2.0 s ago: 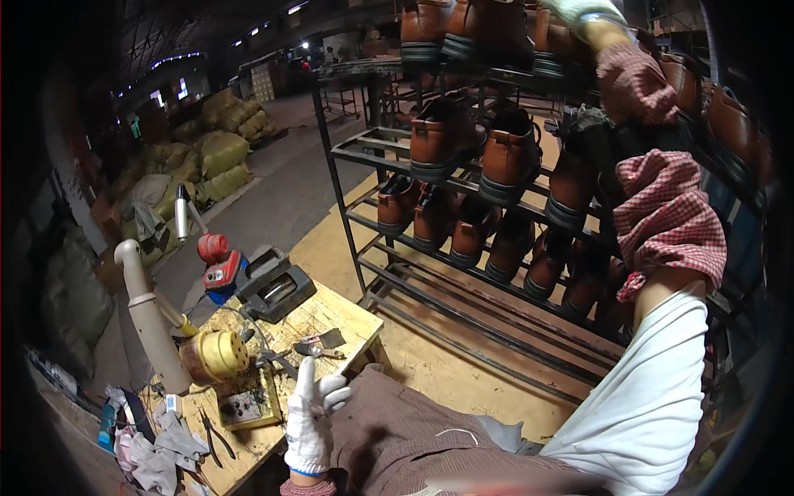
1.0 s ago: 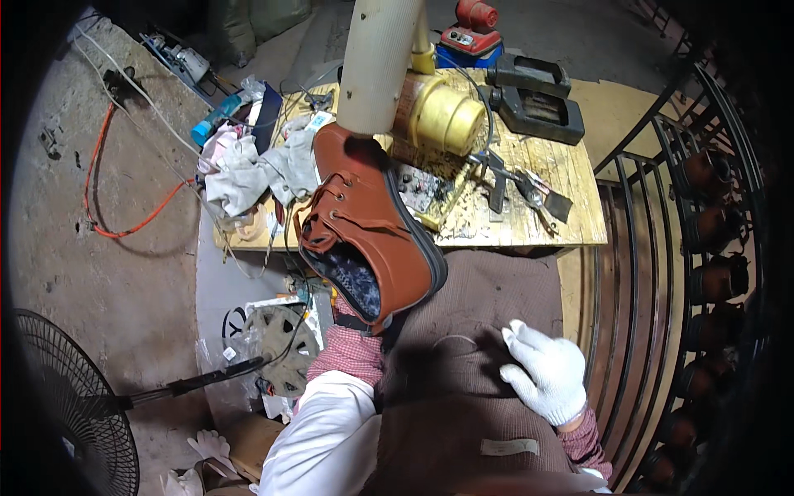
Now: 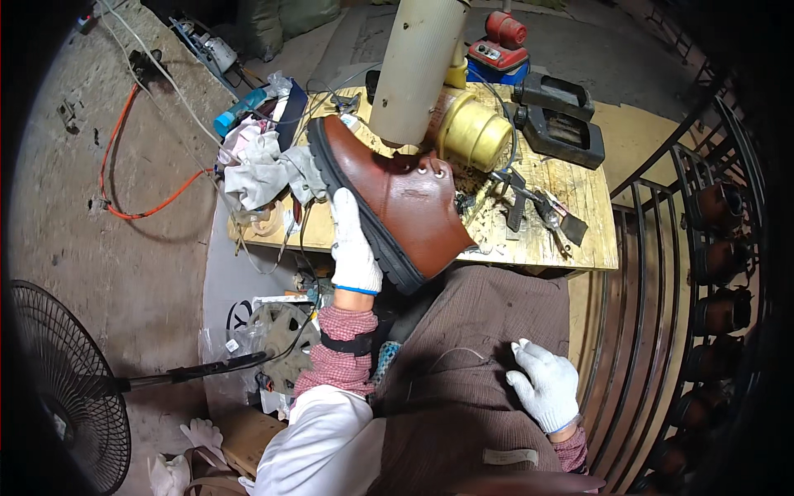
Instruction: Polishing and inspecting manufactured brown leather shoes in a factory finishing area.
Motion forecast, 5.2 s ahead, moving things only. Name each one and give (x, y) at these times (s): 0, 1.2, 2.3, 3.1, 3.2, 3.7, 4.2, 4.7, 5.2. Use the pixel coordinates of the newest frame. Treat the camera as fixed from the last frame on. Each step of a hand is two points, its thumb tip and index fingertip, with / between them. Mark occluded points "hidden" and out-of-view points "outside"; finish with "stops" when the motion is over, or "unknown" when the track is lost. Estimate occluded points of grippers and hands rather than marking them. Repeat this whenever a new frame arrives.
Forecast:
brown leather shoe: (391, 205) (359, 185) hidden hidden hidden hidden hidden hidden hidden
brown leather shoe: hidden hidden hidden hidden (633, 303) (400, 231) (373, 246) (399, 219) (364, 137)
left hand: (338, 191)/(354, 181) (312, 168)/(305, 170) (480, 288)/(512, 270) (495, 306)/(539, 284) (456, 276)/(520, 271) (358, 247)/(390, 233) (347, 245)/(389, 230) (352, 200)/(380, 189) (330, 120)/(310, 129)
right hand: (509, 375)/(519, 348) (497, 367)/(498, 360) unknown

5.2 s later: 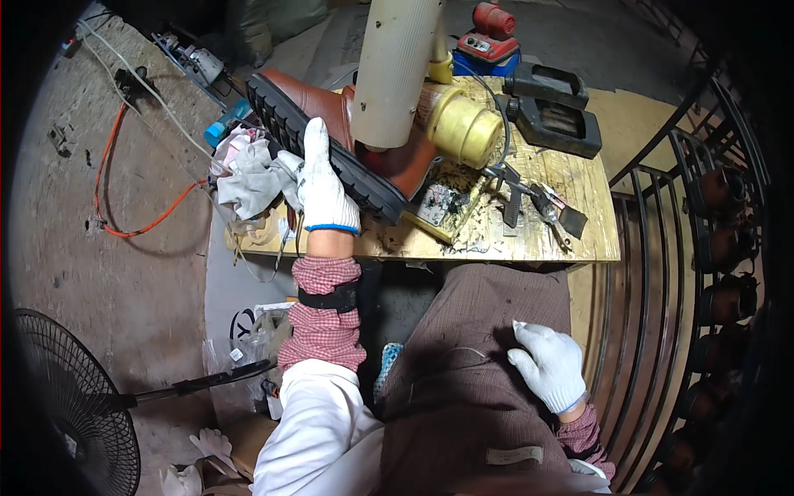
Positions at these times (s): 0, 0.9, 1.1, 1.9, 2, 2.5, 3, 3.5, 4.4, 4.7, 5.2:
brown leather shoe: (347, 143) (427, 299) (607, 341) hidden hidden hidden hidden hidden hidden hidden hidden
brown leather shoe: hidden hidden hidden hidden hidden (507, 286) (400, 222) (406, 246) (357, 152) (357, 171) (427, 296)
left hand: (319, 125)/(301, 134) (364, 262)/(404, 240) (466, 271)/(536, 238) (591, 277)/(622, 244) (572, 274)/(606, 247) (439, 264)/(487, 262) (377, 170)/(405, 162) (334, 241)/(381, 221) (315, 137)/(292, 144) (303, 153)/(305, 146) (371, 291)/(424, 271)
right hand: (513, 354)/(521, 327) (518, 388)/(530, 334) (532, 474)/(586, 442) unknown

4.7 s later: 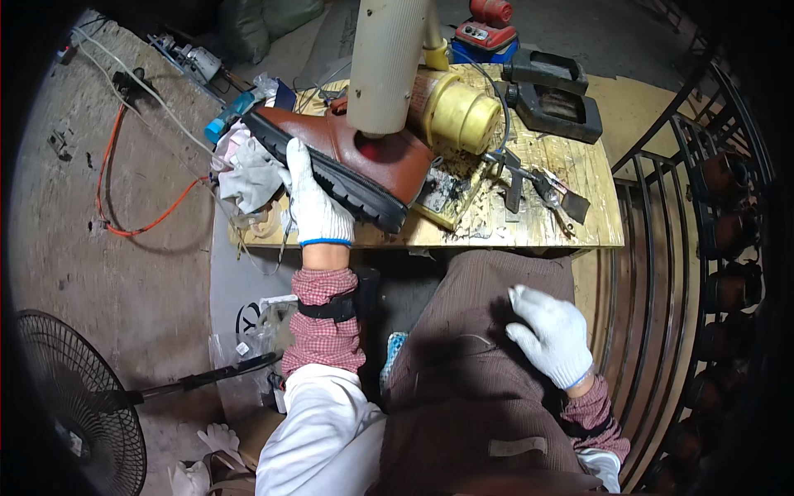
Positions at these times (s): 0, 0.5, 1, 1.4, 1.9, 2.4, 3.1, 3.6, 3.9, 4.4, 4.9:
brown leather shoe: (347, 161) (424, 284) hidden hidden hidden hidden hidden hidden hidden hidden hidden
brown leather shoe: hidden hidden hidden hidden hidden outside (359, 200) (349, 214) (355, 192) (347, 243) (378, 194)
left hand: (292, 147)/(295, 140) (367, 281)/(420, 259) (608, 360)/(656, 241) (642, 348)/(670, 299) (588, 340)/(616, 296) unknown
right hand: (511, 331)/(517, 297) (494, 421)/(518, 357) unknown

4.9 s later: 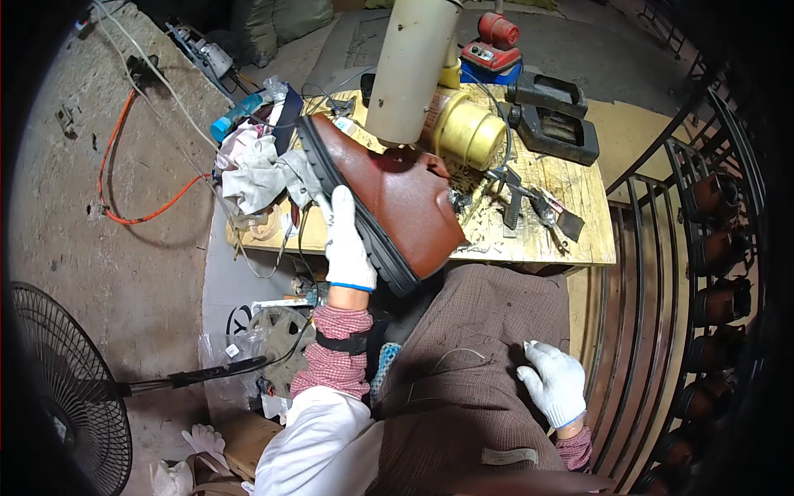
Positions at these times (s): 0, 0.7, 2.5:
left hand: (341, 188)/(342, 180) (328, 208)/(344, 195) (484, 306)/(552, 294)
right hand: (519, 371)/(529, 349) (501, 358)/(519, 308) outside/(638, 482)

